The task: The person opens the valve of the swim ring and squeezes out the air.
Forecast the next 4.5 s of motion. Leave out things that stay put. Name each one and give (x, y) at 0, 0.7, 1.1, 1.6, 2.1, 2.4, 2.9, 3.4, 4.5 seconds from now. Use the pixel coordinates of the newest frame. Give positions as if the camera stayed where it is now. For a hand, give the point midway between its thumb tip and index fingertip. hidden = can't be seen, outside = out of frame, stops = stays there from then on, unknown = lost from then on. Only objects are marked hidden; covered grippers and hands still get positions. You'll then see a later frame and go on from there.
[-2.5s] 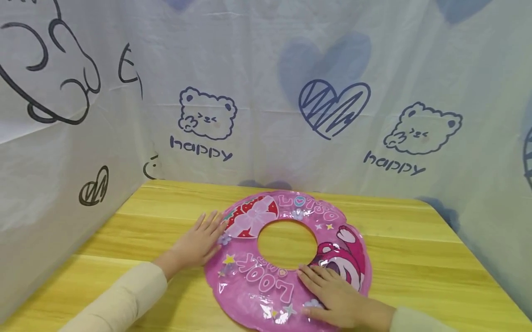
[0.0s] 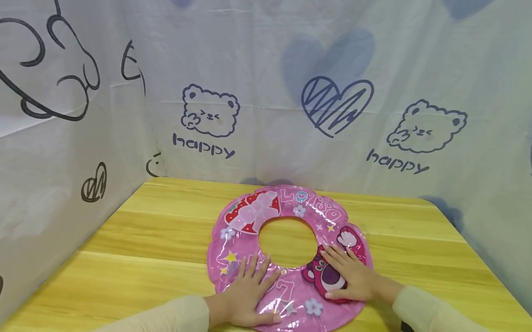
left hand: (278, 286) (271, 271) (271, 268) (271, 264) (275, 260) (278, 261) (282, 265) (288, 269) (241, 223)
right hand: (318, 266) (320, 242) (318, 243) (318, 241) (310, 243) (301, 268) (311, 263) (323, 253) (291, 274)

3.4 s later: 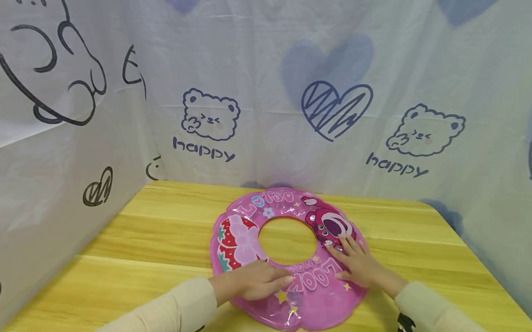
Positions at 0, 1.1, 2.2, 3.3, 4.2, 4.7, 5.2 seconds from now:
left hand: (289, 273) (241, 227) (252, 221) (265, 265) (283, 287) (293, 300) (298, 304)
right hand: (324, 257) (292, 278) (314, 283) (311, 283) stops

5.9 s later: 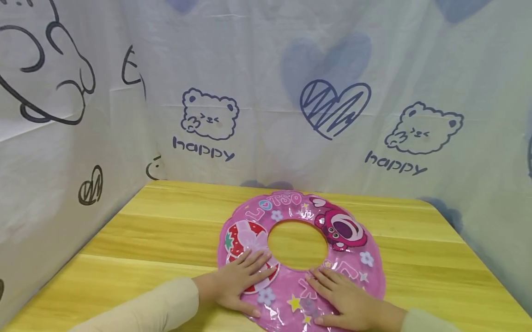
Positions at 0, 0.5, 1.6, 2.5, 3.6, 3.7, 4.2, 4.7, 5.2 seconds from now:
left hand: (267, 283) (252, 266) (280, 278) (280, 281) (269, 258) (265, 246) (257, 241) (257, 242) (257, 254)
right hand: (306, 290) (305, 293) (332, 240) (317, 264) (319, 246) (326, 236) (331, 238) stops

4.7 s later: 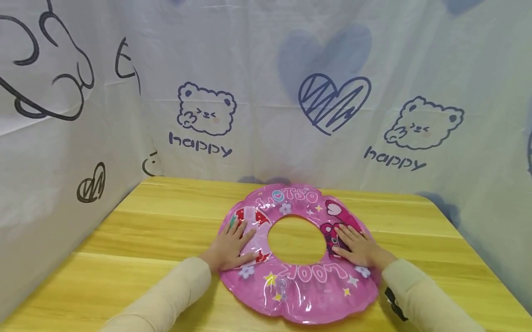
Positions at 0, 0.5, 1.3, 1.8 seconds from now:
left hand: (255, 239) (256, 251) (268, 271) (275, 278)
right hand: (329, 234) (329, 235) (320, 261) (295, 280)

